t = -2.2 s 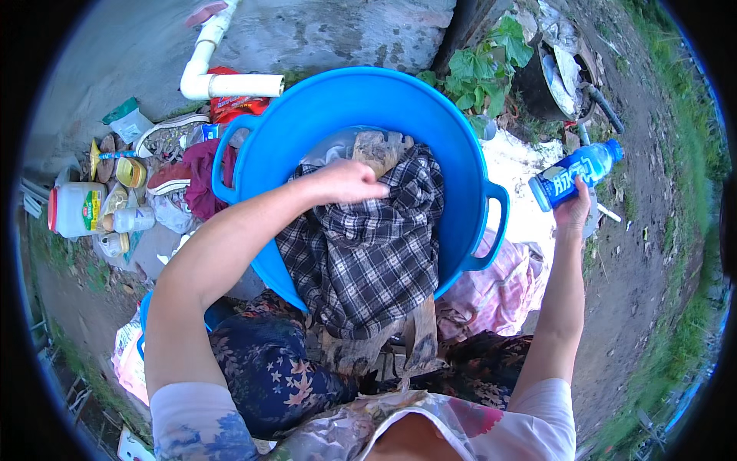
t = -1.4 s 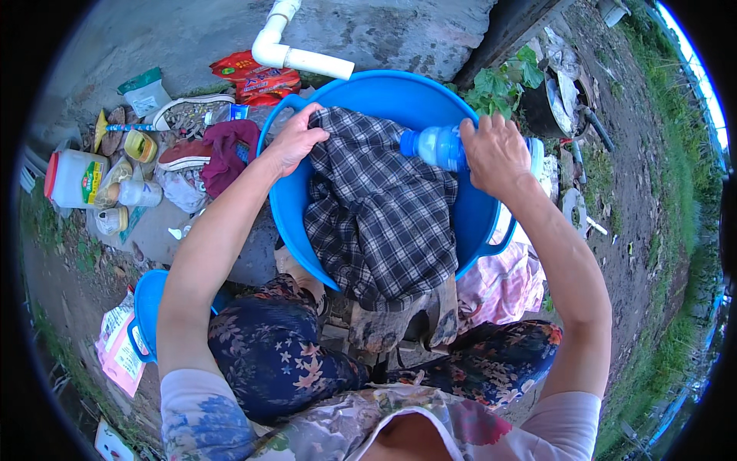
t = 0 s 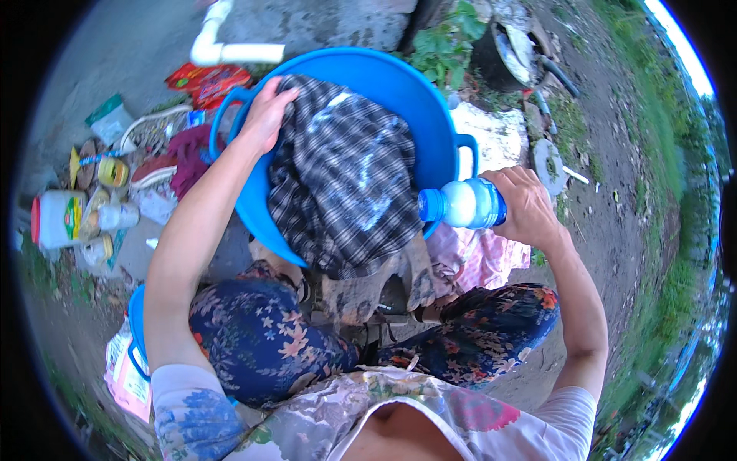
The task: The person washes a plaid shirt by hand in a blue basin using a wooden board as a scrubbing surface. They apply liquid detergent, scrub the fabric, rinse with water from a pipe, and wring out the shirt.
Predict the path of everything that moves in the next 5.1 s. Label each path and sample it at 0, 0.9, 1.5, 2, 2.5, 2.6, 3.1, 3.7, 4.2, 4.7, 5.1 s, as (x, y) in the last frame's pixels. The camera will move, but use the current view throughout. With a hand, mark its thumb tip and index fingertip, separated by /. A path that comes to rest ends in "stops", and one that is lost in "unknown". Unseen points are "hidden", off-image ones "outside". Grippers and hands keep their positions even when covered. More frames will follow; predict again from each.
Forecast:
dark plaid shirt: (342, 175) (353, 191) (349, 194) (357, 195) (355, 198) (347, 196) (353, 216) (357, 204) (368, 200) (370, 191) (364, 193)
blue plastic detergent bottle: (470, 203) (511, 167) (505, 153) stops
left hand: (296, 90)/(298, 81) (328, 172)/(314, 124) (302, 164)/(319, 138) (346, 222)/(335, 170) (329, 224)/(329, 183) (343, 236)/(335, 196) (367, 236)/(336, 180) (368, 228)/(340, 176) (372, 232)/(347, 180) (369, 222)/(355, 175) (369, 217)/(357, 174)
right hand: (494, 219)/(484, 179) (496, 186)/(501, 180) (401, 130)/(398, 119) (358, 375)/(306, 386) (315, 458)/outside (329, 215)/(310, 195) (378, 199)/(380, 186) (347, 155)/(363, 153) (357, 141)/(372, 129) (374, 115)/(385, 110) (358, 136)/(371, 122)

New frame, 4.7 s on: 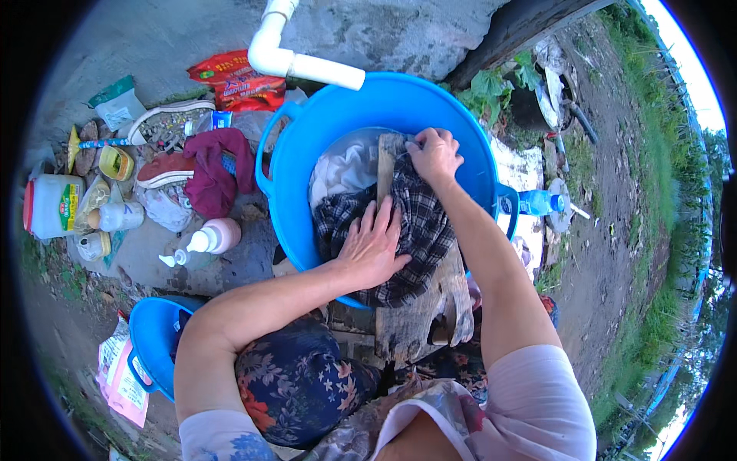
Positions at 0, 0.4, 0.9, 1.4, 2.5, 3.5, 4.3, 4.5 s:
dark plaid shirt: (403, 225) (398, 227) (400, 227) (401, 223) (391, 190) (385, 213) (391, 208) (367, 228)
left hand: (402, 258)/(393, 210) (403, 254)/(396, 210) (411, 263)/(408, 217) (400, 245)/(390, 206) (383, 264)/(362, 187) (382, 253)/(370, 188) (386, 256)/(384, 193) (374, 257)/(366, 197)
right hand: (410, 146)/(421, 141) (394, 166)/(408, 153) (411, 165)/(421, 157) (392, 165)/(404, 152) (417, 143)/(428, 136) (386, 162)/(403, 157) (392, 139)/(410, 128) (385, 226)/(396, 214)

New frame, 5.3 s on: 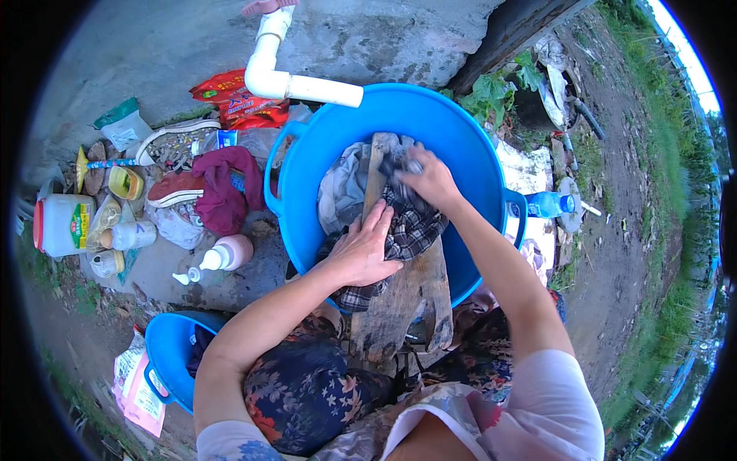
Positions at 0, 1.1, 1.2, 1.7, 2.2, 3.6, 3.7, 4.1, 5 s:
dark plaid shirt: (400, 222) (383, 239) (400, 228) (402, 219) (401, 217) (415, 192) (413, 195) (376, 193) (402, 232)
left hand: (397, 264)/(389, 207) (392, 269)/(384, 213) (400, 266)/(394, 209) (400, 267)/(394, 209) (398, 264)/(392, 207) (375, 241)/(372, 191) (377, 239)/(377, 193) (364, 243)/(368, 209) (394, 279)/(382, 220)
right hand: (396, 175)/(406, 161) (386, 233)/(403, 231) (390, 159)/(403, 156) (401, 144)/(417, 145) (399, 149)/(413, 143) (472, 152)/(469, 143) (472, 147)/(469, 138) (427, 147)/(436, 149) (424, 199)/(425, 171)

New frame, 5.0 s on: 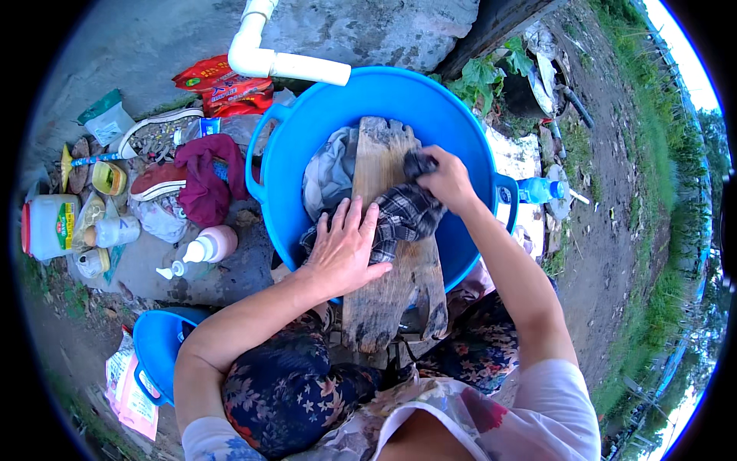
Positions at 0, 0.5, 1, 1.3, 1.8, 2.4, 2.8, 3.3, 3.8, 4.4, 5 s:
dark plaid shirt: (391, 217) (379, 222) (374, 230) (387, 198) (383, 208) (368, 221) (370, 220) (368, 222) (368, 218) (394, 201) (390, 202)
left hand: (384, 265)/(371, 204) (384, 264)/(370, 201) (375, 265)/(397, 234) (394, 237)/(392, 203) (390, 240)/(369, 198) (385, 247)/(366, 203) (384, 247)/(368, 202) (383, 247)/(366, 202) (388, 247)/(373, 205) stops
right hand: (414, 183)/(415, 155) (386, 185)/(397, 172) (386, 216)/(396, 202) (384, 157)/(395, 150) (384, 158)/(394, 151) (368, 234)/(381, 223) (378, 213)/(387, 200) (373, 224)/(385, 208) (375, 205)/(389, 195) (385, 140)/(396, 140) (391, 162)/(395, 155)

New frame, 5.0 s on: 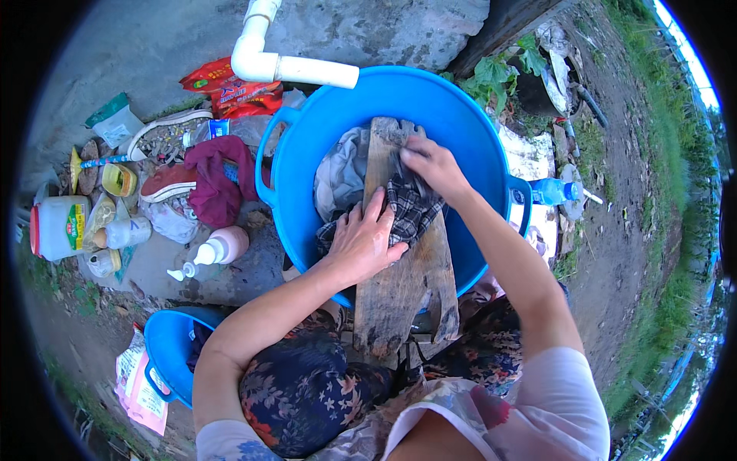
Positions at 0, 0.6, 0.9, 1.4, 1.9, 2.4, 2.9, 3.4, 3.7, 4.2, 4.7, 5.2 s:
dark plaid shirt: (400, 205) (385, 220) (399, 206) (401, 182) (399, 202) (394, 204) (378, 208) (401, 212) (372, 233) (380, 235) (387, 223) (392, 213)
left hand: (397, 248)/(384, 207) (393, 251)/(379, 209) (399, 248)/(383, 207) (383, 251)/(384, 195) (368, 255)/(358, 199) (374, 275)/(389, 226) (390, 272)/(399, 229) (395, 266)/(391, 201) (389, 271)/(377, 203) (391, 271)/(383, 203) (395, 270)/(389, 205) (395, 271)/(390, 204)
right hand: (399, 164)/(403, 156) (391, 220)/(400, 206) (396, 157)/(401, 149) (426, 97)/(431, 100) (436, 146)/(441, 142) (430, 157)/(439, 157) (373, 145)/(391, 126) (395, 151)/(409, 144) (372, 225)/(380, 216) (375, 192)/(387, 187) (383, 161)/(394, 157) (391, 147)/(400, 148)

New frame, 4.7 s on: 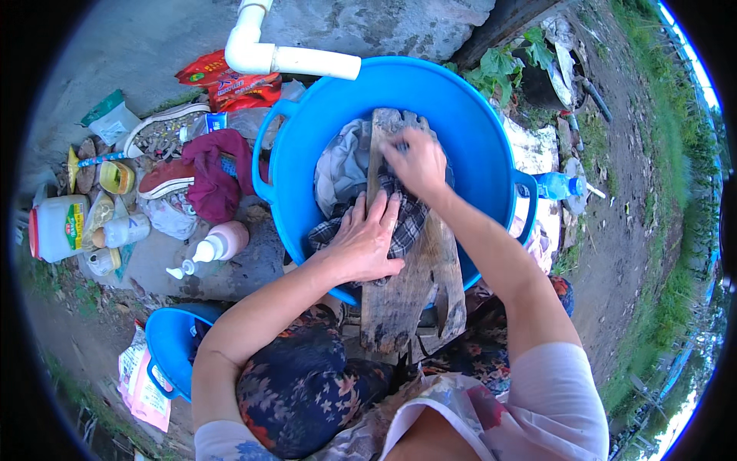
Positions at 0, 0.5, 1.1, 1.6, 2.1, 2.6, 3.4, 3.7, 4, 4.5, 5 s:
dark plaid shirt: (389, 217) (394, 206) (387, 219) (374, 225) (372, 229) (374, 230) (374, 205) (367, 204) (356, 202) (301, 208) (372, 197)
left hand: (397, 264)/(391, 197) (398, 265)/(392, 197) (393, 265)/(386, 196) (391, 263)/(381, 198) (389, 263)/(381, 199) (392, 262)/(385, 198) (365, 217)/(369, 204) (336, 180)/(369, 182) (249, 159)/(307, 145) (215, 204)/(250, 136) (346, 266)/(338, 232)
right hand: (385, 153)/(396, 148) (392, 138)/(402, 138) (395, 168)/(402, 167) (392, 200)/(405, 196) (392, 223)/(399, 222) (388, 188)/(403, 190) (394, 215)/(406, 218) (430, 199)/(446, 195) (461, 202)/(478, 203) (413, 188)/(395, 133) (488, 210)/(483, 193)

